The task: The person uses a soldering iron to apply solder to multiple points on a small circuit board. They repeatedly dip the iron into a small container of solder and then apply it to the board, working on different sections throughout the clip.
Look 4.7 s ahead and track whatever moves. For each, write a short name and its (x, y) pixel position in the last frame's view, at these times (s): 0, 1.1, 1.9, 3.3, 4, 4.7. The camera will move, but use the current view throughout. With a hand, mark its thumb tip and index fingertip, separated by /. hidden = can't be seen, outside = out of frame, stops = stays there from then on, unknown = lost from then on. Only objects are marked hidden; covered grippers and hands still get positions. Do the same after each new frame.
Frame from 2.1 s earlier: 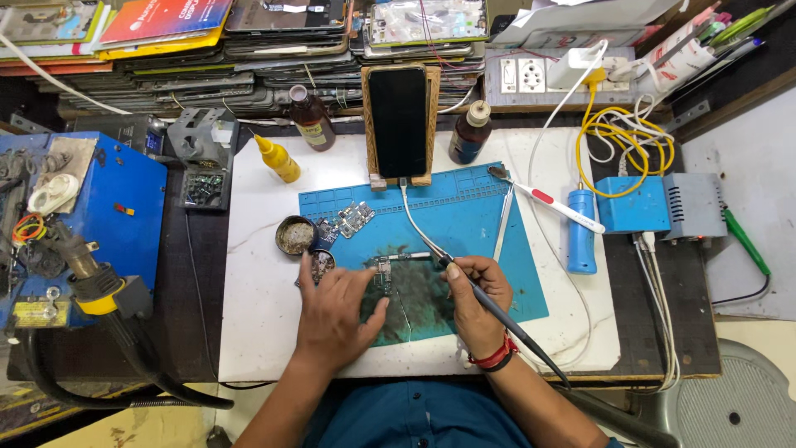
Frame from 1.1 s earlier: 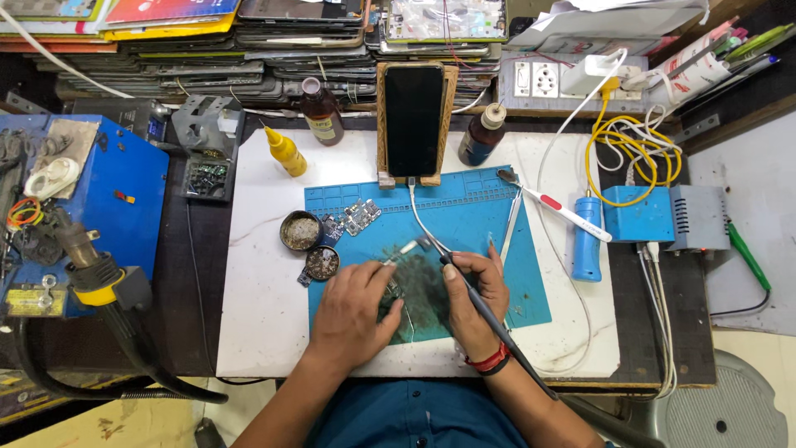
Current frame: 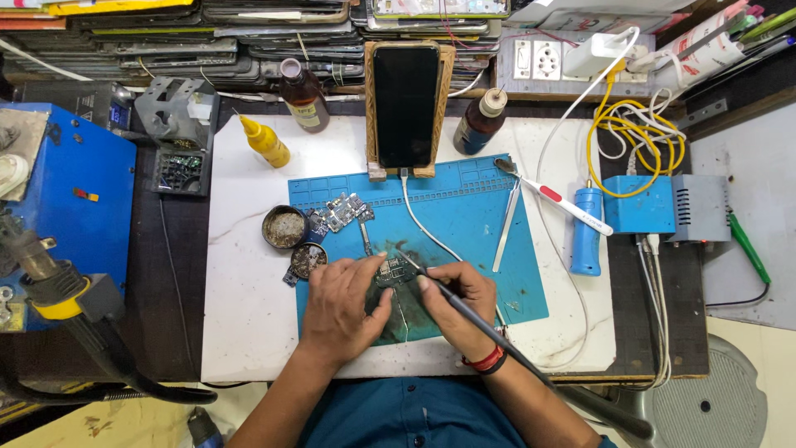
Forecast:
soldering iron with dark handle: (460, 306) (451, 310) (440, 318) (457, 312) stops
left hand: (389, 293)/(381, 253) (400, 291)/(389, 268) stops
right hand: (424, 280)/(429, 275) (418, 285)/(426, 284) (411, 293)/(421, 288) (419, 282)/(426, 282) stops

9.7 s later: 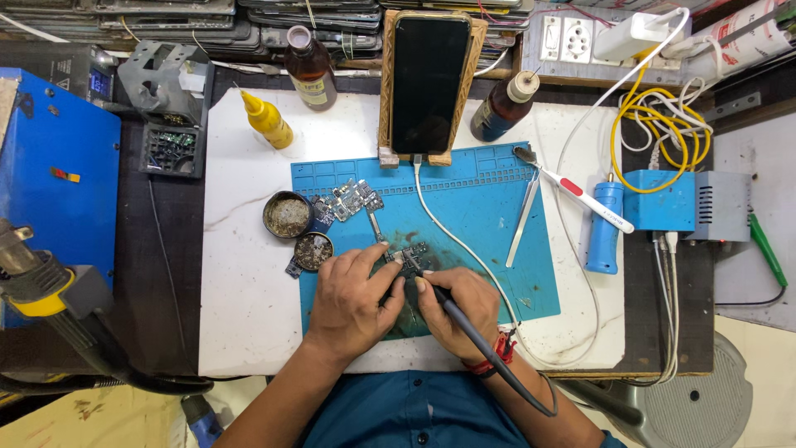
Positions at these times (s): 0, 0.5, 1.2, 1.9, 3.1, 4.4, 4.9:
soldering iron with dark handle: (459, 319) (456, 318) (454, 319) (454, 320) (453, 318) (504, 328) (525, 320)
right hand: (417, 283)/(427, 276) (415, 283)/(425, 277) (415, 284)/(423, 278) (416, 283)/(425, 277) (414, 284)/(425, 278) (457, 284)/(470, 276) (476, 285)/(481, 270)

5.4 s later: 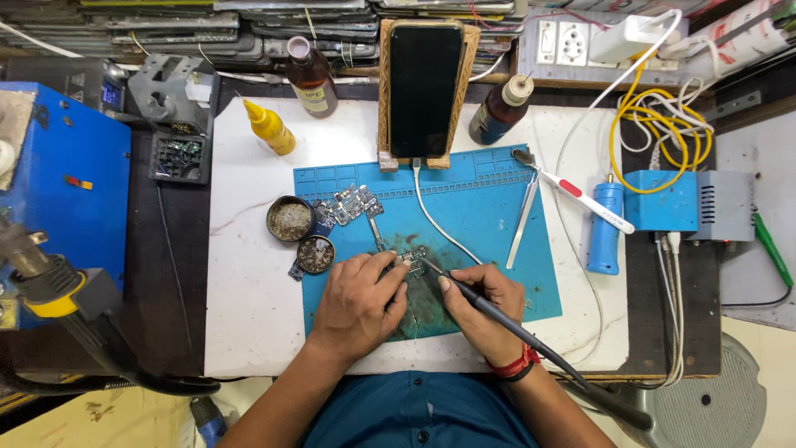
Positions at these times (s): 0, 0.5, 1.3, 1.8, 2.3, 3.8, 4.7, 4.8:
soldering iron with dark handle: (490, 310) (485, 309) (484, 309) (485, 309) (492, 309) (502, 307) (471, 319) (470, 319)
right hand: (445, 281)/(454, 276) (443, 282)/(451, 276) (442, 283)/(450, 276) (442, 283)/(450, 276) (452, 279)/(459, 273) (470, 273)/(481, 268) (433, 298)/(441, 293) (432, 298)/(441, 293)

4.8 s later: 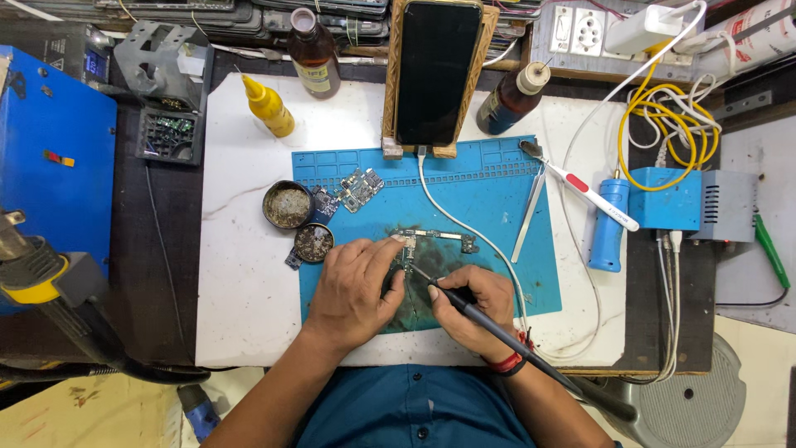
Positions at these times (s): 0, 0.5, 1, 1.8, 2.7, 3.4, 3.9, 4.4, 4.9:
soldering iron with dark handle: (473, 312) (472, 313) (473, 313) (477, 312) (477, 312) (477, 311) (491, 308) (494, 310) (406, 300)
left hand: (400, 275)/(399, 240) (401, 275)/(400, 240) (400, 275)/(400, 242) (401, 275)/(400, 241) (400, 275)/(400, 241) (400, 274)/(401, 242) (399, 274)/(400, 242) (361, 270)/(349, 241) (315, 272)/(278, 233)
right hand: (434, 289)/(443, 285) (434, 290)/(443, 285) (435, 289)/(444, 285) (437, 287)/(447, 284) (437, 289)/(448, 287) (438, 287)/(448, 286) (450, 281)/(458, 278) (457, 281)/(463, 280) (362, 276)/(368, 268)

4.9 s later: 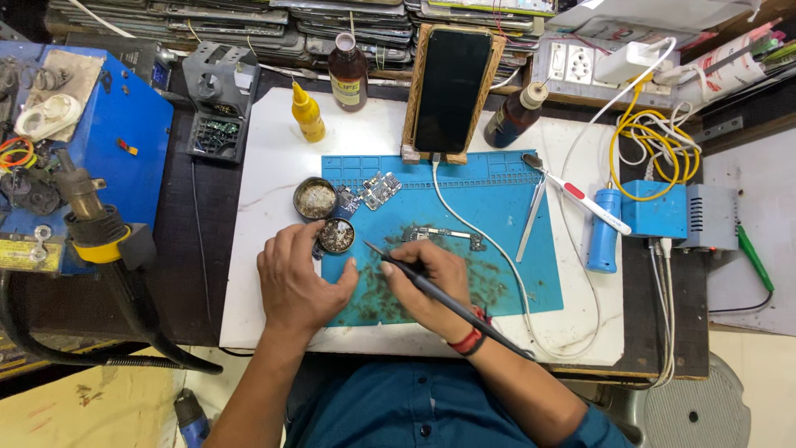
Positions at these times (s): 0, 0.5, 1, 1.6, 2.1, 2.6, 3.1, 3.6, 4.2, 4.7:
soldering iron with dark handle: (429, 289) (441, 298) (427, 298) (426, 297) (423, 297) (420, 293) (438, 289) (503, 305) (491, 307) (493, 306)
small round solder tin: (336, 235) (366, 254) (375, 256) (374, 255) (366, 256) (366, 255) (368, 250) (376, 235) stops
left hand: (348, 263)/(320, 225) (374, 279)/(348, 241) (377, 278)/(357, 244) (378, 279)/(357, 246) (373, 279)/(351, 243) (372, 278)/(349, 242) (373, 271)/(352, 236) (424, 276)/(415, 249) (430, 276)/(427, 261) (430, 276)/(427, 261)
right hand: (391, 265)/(397, 259) (405, 271)/(413, 265) (390, 274)/(398, 265) (387, 273)/(398, 265) (382, 269)/(391, 262) (384, 269)/(392, 261) (403, 265)/(410, 258) (469, 280)/(475, 277) (457, 281)/(465, 277) (457, 281)/(465, 277)

